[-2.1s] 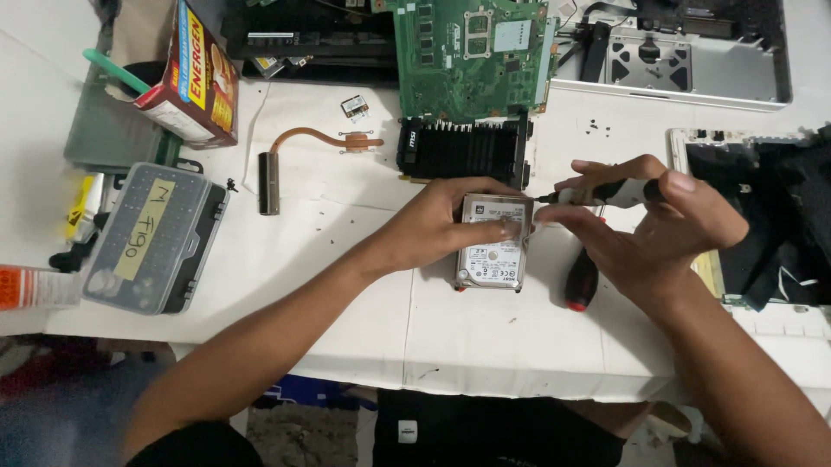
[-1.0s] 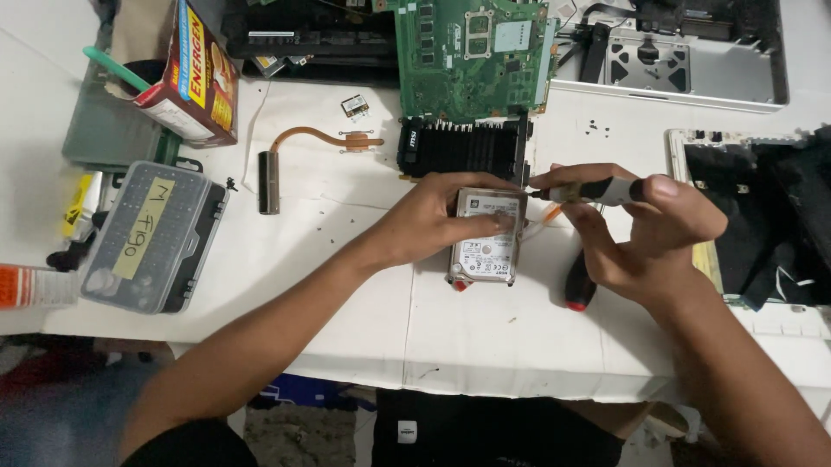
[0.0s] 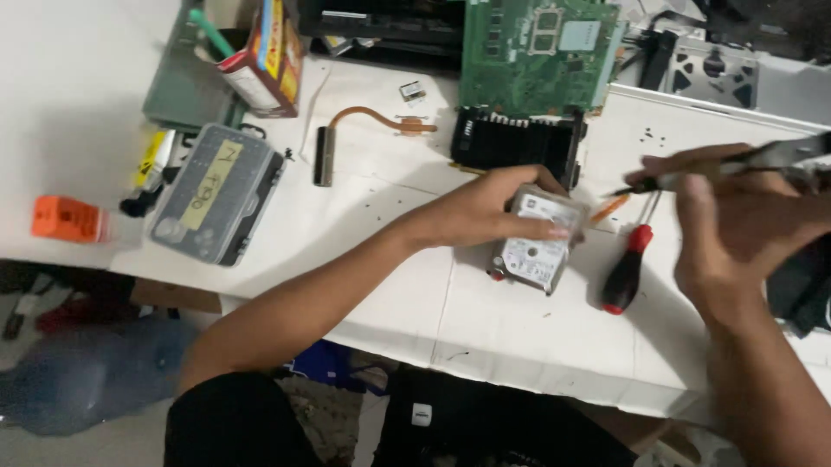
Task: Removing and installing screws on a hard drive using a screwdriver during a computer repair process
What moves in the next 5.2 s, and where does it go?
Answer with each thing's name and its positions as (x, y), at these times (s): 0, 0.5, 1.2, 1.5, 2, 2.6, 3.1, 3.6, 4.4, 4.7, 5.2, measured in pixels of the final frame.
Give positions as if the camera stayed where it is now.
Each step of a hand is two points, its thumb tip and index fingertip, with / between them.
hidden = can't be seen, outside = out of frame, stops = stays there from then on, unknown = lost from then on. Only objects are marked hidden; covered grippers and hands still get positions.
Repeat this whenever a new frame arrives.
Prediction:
silver laptop hard drive: (536, 240) (524, 316) (509, 316) (509, 307) (525, 239) (525, 239) (522, 245) (527, 273) (521, 249) (530, 249) (537, 248)
black and white precision screwdriver: (721, 166) (411, 188) (387, 202) (410, 186) (642, 212) (604, 229) (616, 214) (616, 223) (626, 206) (639, 197) (645, 193)
left hand: (557, 233)/(561, 203) (541, 338)/(572, 283) (535, 341)/(529, 312) (532, 334)/(528, 309) (553, 232)/(523, 235) (551, 234)/(529, 232) (548, 244)/(522, 238) (552, 270)/(537, 258) (551, 250)/(552, 215) (563, 243)/(560, 209) (571, 244)/(568, 211)
right hand: (683, 172)/(775, 165) (432, 203)/(410, 184) (401, 210)/(392, 200) (416, 202)/(403, 174) (591, 198)/(587, 204) (566, 199)/(565, 204) (564, 212)/(567, 214) (578, 236)/(591, 239) (582, 213)/(585, 221) (582, 214)/(588, 223) (592, 215)/(601, 219)

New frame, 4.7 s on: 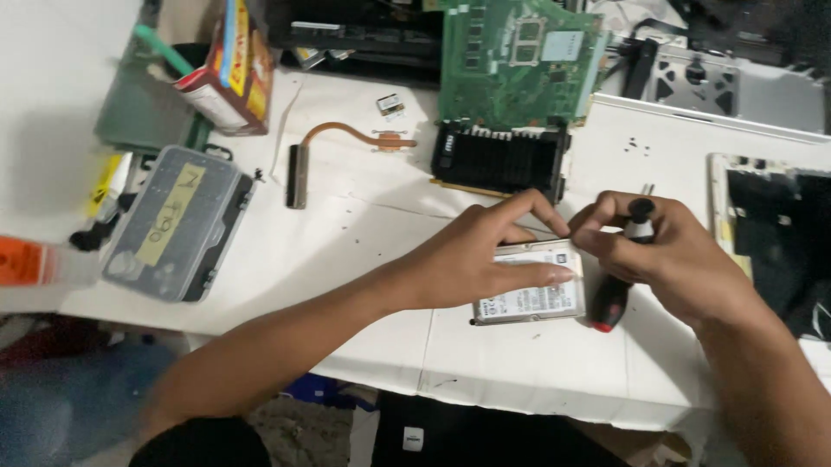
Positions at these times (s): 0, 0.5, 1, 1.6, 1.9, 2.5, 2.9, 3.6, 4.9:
silver laptop hard drive: (528, 282) (537, 281) (536, 278) (526, 275) (530, 282) (524, 297) (519, 294) (505, 279) (505, 276)
black and white precision screwdriver: (639, 224) (640, 222) (713, 159) (689, 163) (660, 171) (642, 186) stops
red and black screwdriver: (610, 296) (610, 296) (610, 296) (610, 296) (610, 296) (611, 277) (652, 253) (716, 251) (713, 268)
left hand: (564, 277)/(558, 238) (572, 277)/(566, 240) (572, 275)/(580, 240) (561, 275)/(567, 242) (568, 280)/(575, 246) (562, 302)/(576, 267) (561, 300)/(573, 264) (546, 277)/(553, 251) (547, 273)/(548, 250)
right hand: (578, 238)/(584, 247) (588, 238)/(597, 242) (707, 183)/(737, 130) (687, 146)/(753, 110) (660, 145)/(721, 133) (642, 303)/(606, 267) (670, 281)/(649, 241) (684, 257)/(663, 254) (647, 246)/(628, 239)

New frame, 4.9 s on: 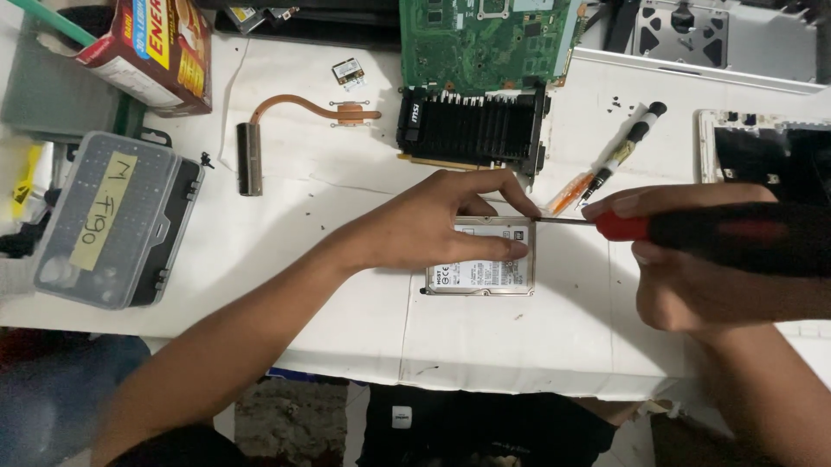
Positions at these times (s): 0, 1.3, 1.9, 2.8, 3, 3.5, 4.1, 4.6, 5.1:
silver laptop hard drive: (480, 257) (481, 252) (480, 246) (484, 250) (482, 246) (482, 245) (471, 199) (496, 209) (510, 227)
red and black screwdriver: (701, 233) (688, 196) (677, 210) (689, 204) (684, 220) (686, 224) (656, 246) (628, 300) (616, 312)
left hand: (525, 251)/(527, 225) (523, 247)/(529, 220) (521, 241)/(525, 211) (524, 245)/(530, 214) (523, 242)/(526, 208) (524, 238)/(526, 206) (494, 186)/(481, 150) (522, 199)/(514, 186) (526, 215)/(537, 206)
right hand: (632, 217)/(611, 209) (575, 207)/(666, 139) (626, 197)/(616, 189) (635, 217)/(595, 178) (624, 222)/(614, 172) (581, 220)/(603, 206) (646, 272)/(749, 256) (607, 322)/(668, 302) (603, 324)/(642, 318)

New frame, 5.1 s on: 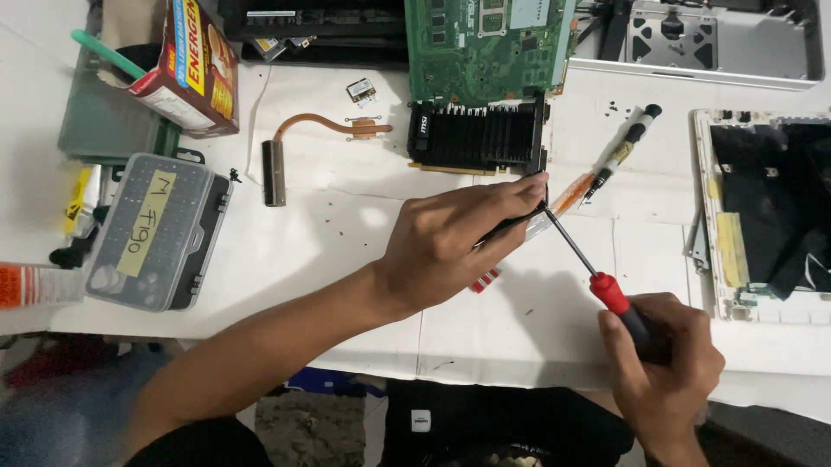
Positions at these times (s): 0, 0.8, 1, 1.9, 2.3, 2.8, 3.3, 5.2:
silver laptop hard drive: (509, 221) (523, 209) (522, 208) (531, 211) (518, 190) (522, 192) (517, 187) (515, 301)
red and black screwdriver: (617, 301) (599, 304) (598, 301) (589, 305) (580, 306) (577, 301) (584, 302) (585, 256)
left hand: (523, 209)/(533, 200) (528, 221)/(544, 210) (525, 219)/(541, 208) (533, 222)/(557, 190) (515, 204)/(571, 193) (526, 212)/(571, 196) (530, 193)/(548, 149) (543, 292)/(548, 278)
right hand: (608, 315)/(645, 308) (582, 313)/(612, 296) (587, 304)/(610, 291) (575, 302)/(591, 281) (572, 296)/(580, 283) (577, 308)/(571, 279) (591, 305)/(559, 270) (562, 188)/(539, 187)

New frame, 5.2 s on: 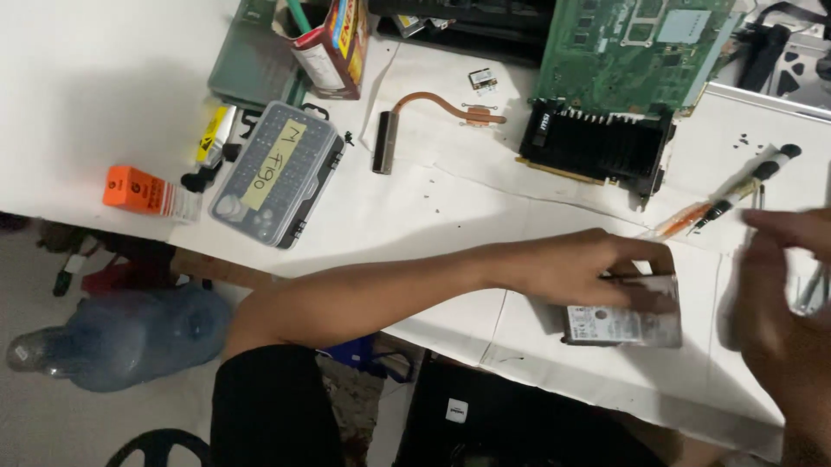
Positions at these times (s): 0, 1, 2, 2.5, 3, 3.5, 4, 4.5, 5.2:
silver laptop hard drive: (623, 313) (582, 338) (658, 157) (669, 165) (673, 166) (670, 170) (659, 172) (649, 173) (640, 163)
left hand: (665, 309)/(661, 297) (636, 333)/(622, 318) (666, 173)/(676, 110) (672, 182)/(690, 124) (676, 185)/(691, 124) (678, 188)/(690, 123) (674, 186)/(683, 129) (664, 184)/(675, 131) (654, 168)/(659, 128)
right hand: (714, 209)/(691, 203) (436, 178)/(440, 177) (698, 180)/(711, 178) (692, 185)/(709, 183) (699, 187)/(711, 176) (702, 189)/(692, 193) (699, 188)/(691, 199) (695, 192)/(693, 202) (761, 147)/(743, 161)

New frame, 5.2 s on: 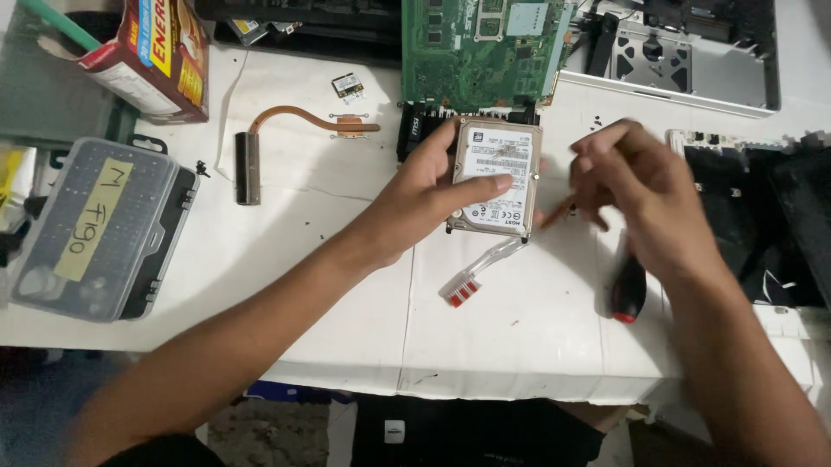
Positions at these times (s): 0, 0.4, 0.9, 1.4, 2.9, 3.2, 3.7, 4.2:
silver laptop hard drive: (495, 176) (497, 181) (507, 204) stops
black and white precision screwdriver: (619, 150) (619, 150) (712, 89) (718, 155) (693, 174) (663, 194) (638, 192) (657, 186)
left hand: (505, 183)/(508, 139) (509, 184)/(507, 144) (520, 207)/(515, 173) (523, 213)/(514, 169) (521, 218)/(515, 165) (519, 219)/(509, 167) stops
right hand: (596, 147)/(585, 160) (598, 143)/(643, 184) (702, 87)/(706, 69) (683, 178)/(816, 119) (660, 183)/(781, 157) (630, 201)/(728, 196) (578, 206)/(697, 179) (595, 191)/(737, 164)

